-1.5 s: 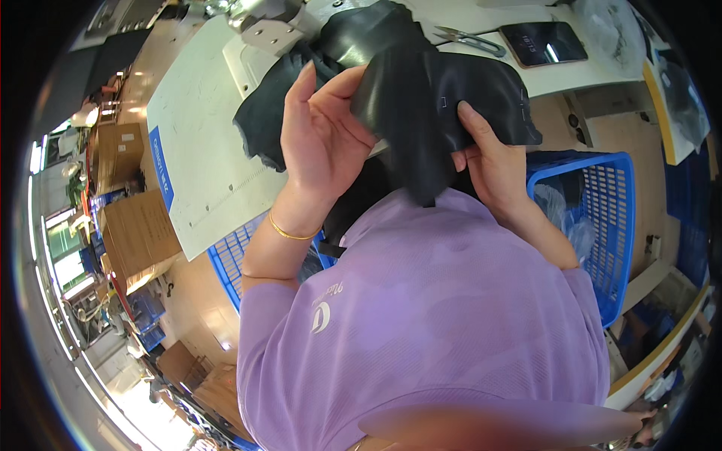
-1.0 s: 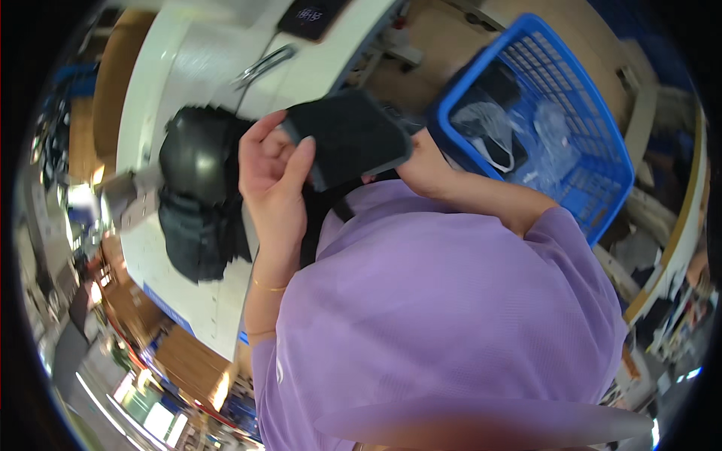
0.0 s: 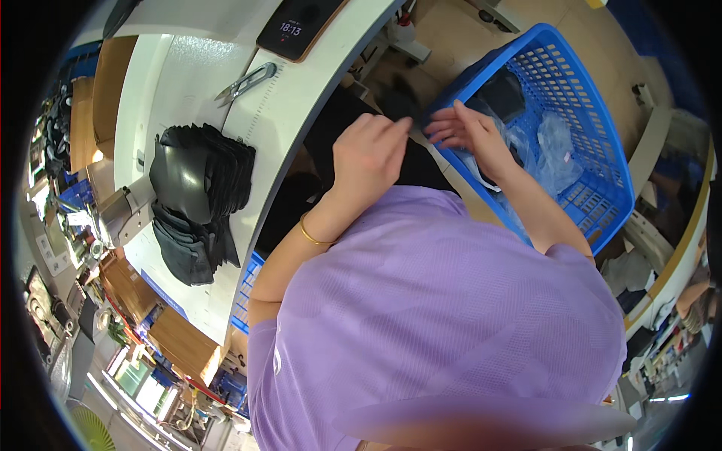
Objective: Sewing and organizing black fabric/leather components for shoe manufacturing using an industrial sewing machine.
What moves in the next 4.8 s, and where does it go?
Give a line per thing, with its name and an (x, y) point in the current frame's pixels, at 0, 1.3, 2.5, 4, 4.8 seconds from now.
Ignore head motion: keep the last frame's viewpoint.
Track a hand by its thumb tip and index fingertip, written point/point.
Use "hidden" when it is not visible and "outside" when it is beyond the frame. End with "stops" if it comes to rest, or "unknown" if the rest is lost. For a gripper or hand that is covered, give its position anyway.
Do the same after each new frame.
dark suede-backed leather shoe panels: hidden (408, 142) (199, 217) (153, 269) (154, 268)
left hand: (403, 136)/(408, 125) (406, 174)/(409, 162) (172, 230)/(156, 234) (133, 259)/(133, 264) (134, 255)/(131, 254)
right hand: (448, 113)/(439, 113) (501, 115)/(500, 110) (176, 139)/(165, 132) (140, 249)/(134, 243) (134, 251)/(130, 245)

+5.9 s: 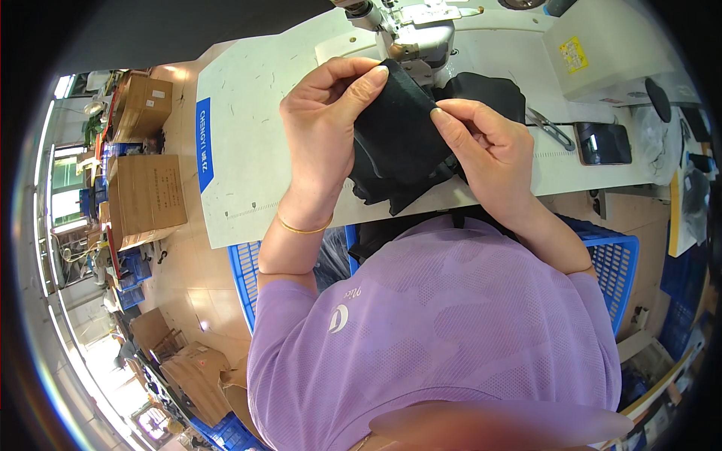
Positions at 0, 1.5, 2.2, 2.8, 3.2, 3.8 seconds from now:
dark suede-backed leather shoe panels: (397, 126) (382, 94) (383, 91) (384, 91) (382, 93) (372, 96)
left hand: (377, 78)/(373, 60) (380, 39)/(375, 30) (379, 35)/(377, 30) (378, 41)/(378, 29) (373, 36)/(372, 30) (374, 49)/(376, 37)
right hand: (438, 118)/(434, 111) (425, 83)/(417, 87) (428, 81)/(419, 88) (429, 83)/(420, 89) (428, 82)/(417, 88) (425, 98)/(415, 105)

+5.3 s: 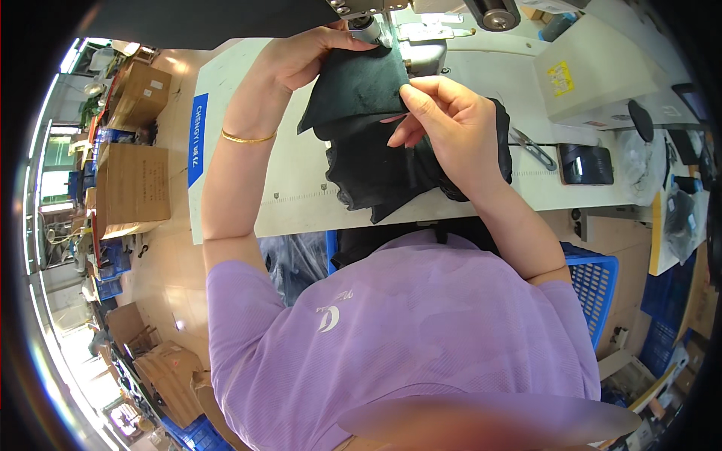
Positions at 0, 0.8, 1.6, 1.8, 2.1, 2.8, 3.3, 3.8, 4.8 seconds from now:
dark suede-backed leather shoe panels: (355, 88) (352, 71) (384, 69) (391, 60) (390, 61) (385, 57) (384, 56) (384, 56) (375, 53)
left hand: (362, 37)/(369, 28) (361, 11)/(363, 2) (386, 83)/(384, 64) (382, 81)/(397, 73) (379, 91)/(399, 78) (385, 98)/(396, 79) (372, 95)/(388, 74) (369, 82)/(383, 59) (366, 58)/(376, 44)
right hand: (405, 91)/(395, 94) (406, 72)/(390, 77) (414, 81)/(399, 85) (414, 82)/(402, 91) (417, 80)/(402, 88) (413, 81)/(402, 95) (408, 78)/(397, 93) (405, 77)/(391, 89) (396, 98)/(384, 111)

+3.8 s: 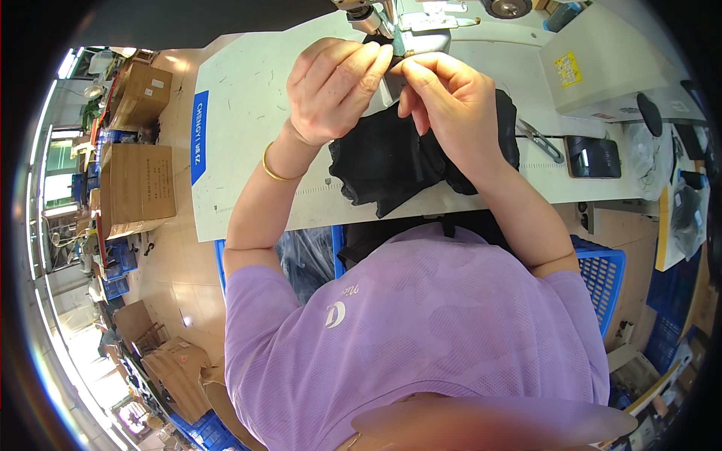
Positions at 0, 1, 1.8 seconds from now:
dark suede-backed leather shoe panels: (386, 47) (377, 44) (369, 50)
left hand: (370, 74)/(385, 50) (367, 49)/(377, 35) (363, 41)/(359, 31)
right hand: (408, 68)/(394, 81) (399, 90)/(388, 104) (546, 138)/(550, 126)

